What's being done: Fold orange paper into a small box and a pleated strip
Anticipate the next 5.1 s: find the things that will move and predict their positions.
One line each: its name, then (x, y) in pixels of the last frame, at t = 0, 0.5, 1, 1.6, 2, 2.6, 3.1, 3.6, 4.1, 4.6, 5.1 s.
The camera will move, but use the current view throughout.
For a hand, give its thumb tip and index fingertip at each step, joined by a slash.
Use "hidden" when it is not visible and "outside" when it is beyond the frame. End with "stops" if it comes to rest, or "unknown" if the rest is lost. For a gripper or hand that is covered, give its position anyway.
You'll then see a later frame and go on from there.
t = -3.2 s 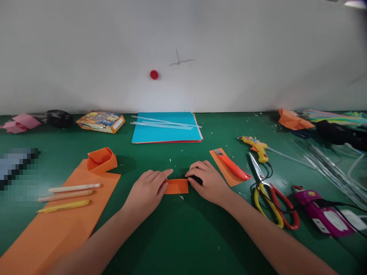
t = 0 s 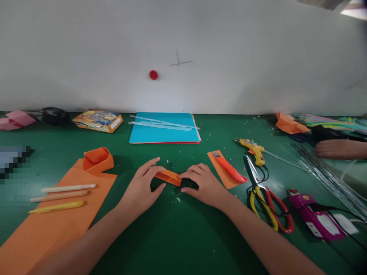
folded orange origami paper: (169, 177) (171, 179) (175, 177) (177, 180) (178, 181) (177, 182) (180, 185) (179, 191) (182, 185) (180, 181) (183, 190)
left hand: (161, 181)/(164, 171) (159, 179)/(159, 163) (157, 179)/(164, 172) (154, 183)/(162, 189) (154, 184)/(166, 190) (166, 189)/(177, 182) (166, 189)/(176, 188) (167, 198)/(175, 194) (167, 192)/(171, 194) (154, 188)/(161, 191) (179, 219)/(183, 200)
right hand: (181, 190)/(180, 178) (185, 177)/(184, 180) (189, 175)/(186, 173) (192, 172)/(186, 165) (193, 173)/(188, 156) (187, 180)/(178, 175) (184, 179)/(185, 178) (194, 173)/(193, 176) (201, 171)/(192, 170) (204, 173)/(197, 175) (207, 189)/(192, 184)

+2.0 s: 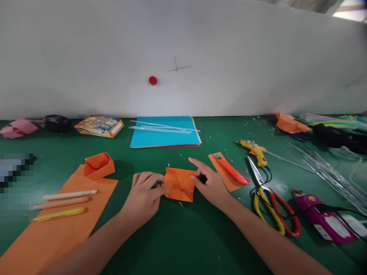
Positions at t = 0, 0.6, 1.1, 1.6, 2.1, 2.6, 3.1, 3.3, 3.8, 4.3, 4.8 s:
folded orange origami paper: (179, 184) (179, 185) (182, 189) (181, 194) (184, 189) (182, 184) (185, 194) (184, 193) (182, 186) (181, 184) (179, 187)
left hand: (155, 188)/(167, 194) (168, 192)/(179, 186) (167, 193)/(178, 192) (169, 202)/(177, 198) (169, 196)/(173, 198) (155, 192)/(163, 195) (182, 224)/(185, 204) (181, 218)/(178, 207) (178, 205)/(178, 197) (170, 196)/(177, 195) (165, 193)/(175, 187)
right hand: (195, 176)/(189, 159) (189, 183)/(179, 179) (186, 183)/(187, 181) (195, 176)/(195, 179) (203, 174)/(194, 173) (206, 176)/(199, 178) (209, 192)/(194, 187) (204, 199)/(188, 190) (195, 200)/(184, 198) (201, 192)/(190, 195) (190, 187)/(188, 190)

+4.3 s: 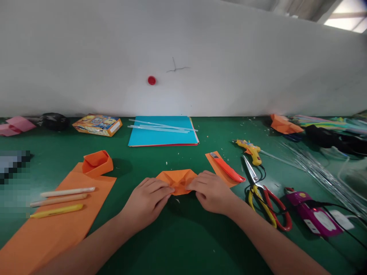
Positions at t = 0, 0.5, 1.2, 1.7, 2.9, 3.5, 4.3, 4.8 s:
folded orange origami paper: (178, 182) (176, 184) (178, 184) (175, 186) (179, 199) (190, 209) (177, 196) (180, 184)
left hand: (168, 193)/(175, 192) (163, 190)/(173, 184) (164, 197)/(174, 192) (155, 234)/(166, 205) (162, 221)/(166, 220) (171, 203)/(178, 202) (171, 216)/(177, 197) (163, 191)/(172, 184)
right hand: (198, 190)/(187, 192) (187, 185)/(185, 187) (190, 183)/(187, 184) (202, 184)/(191, 184) (204, 195)/(189, 188) (200, 180)/(192, 187) (186, 215)/(182, 210) (190, 184)/(185, 183)

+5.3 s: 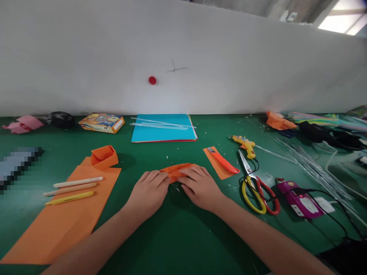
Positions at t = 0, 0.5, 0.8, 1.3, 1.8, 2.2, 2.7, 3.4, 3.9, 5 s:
folded orange origami paper: (175, 172) (173, 171) (173, 169) (173, 166) (172, 163) (173, 163) (172, 164) (172, 163) (170, 165) (170, 166)
left hand: (165, 184)/(170, 181) (170, 198)/(174, 182) (174, 205)/(175, 181) (168, 191)/(170, 174) (160, 175)/(163, 171) (161, 177)/(165, 175) (162, 181)/(168, 176) (162, 182)/(172, 177) (165, 185)/(172, 178) (145, 200)/(163, 183)
right hand: (184, 183)/(177, 179) (184, 188)/(176, 176) (182, 191)/(176, 174) (181, 189)/(176, 173) (183, 181)/(175, 170) (181, 182)/(174, 170) (182, 183)/(174, 171) (181, 183)/(174, 170) (182, 183)/(175, 169) (190, 175)/(186, 163)

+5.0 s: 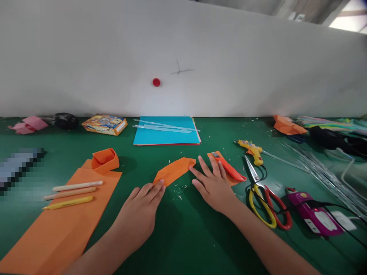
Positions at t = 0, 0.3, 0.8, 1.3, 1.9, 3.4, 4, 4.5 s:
folded orange origami paper: (173, 171) (173, 172) (174, 173) (176, 182) (176, 185) (195, 181) (193, 187) (198, 196)
left hand: (146, 207)/(165, 188) (134, 208)/(162, 191) (141, 204)/(161, 193) (155, 197)/(161, 183) (154, 198)/(161, 200) (185, 174)/(175, 156) (186, 169)/(182, 166) (192, 176)/(191, 178)
right hand: (194, 181)/(190, 168) (198, 177)/(193, 167) (203, 170)/(198, 164) (195, 185)/(195, 178) (198, 185)/(196, 185) (200, 174)/(196, 175) (202, 174)/(197, 175) (203, 182)/(197, 183)

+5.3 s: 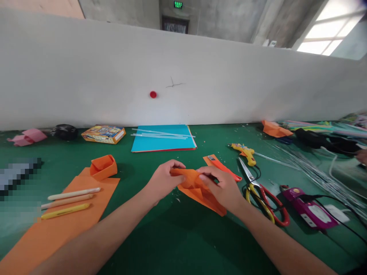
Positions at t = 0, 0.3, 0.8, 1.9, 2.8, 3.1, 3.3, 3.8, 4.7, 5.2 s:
folded orange origami paper: (197, 189) (198, 190) (198, 196) (203, 201) (201, 209) (201, 210) (201, 210) (197, 211) (201, 212) (203, 199)
left hand: (185, 178)/(185, 170) (190, 181)/(190, 178) (191, 178)/(189, 185) (192, 184)/(194, 187) (188, 189)/(201, 182) (186, 189)/(199, 177) (187, 186)/(198, 175) (185, 185)/(192, 176) (188, 189)/(192, 184) (193, 187)/(188, 182)
right hand: (201, 176)/(195, 174) (204, 174)/(198, 175) (199, 181)/(192, 180) (199, 183)/(197, 180) (199, 188)/(192, 178) (195, 190)/(194, 184) (194, 189)/(201, 194) (195, 189)/(199, 191) (197, 189)/(205, 196) (204, 178)/(214, 186)

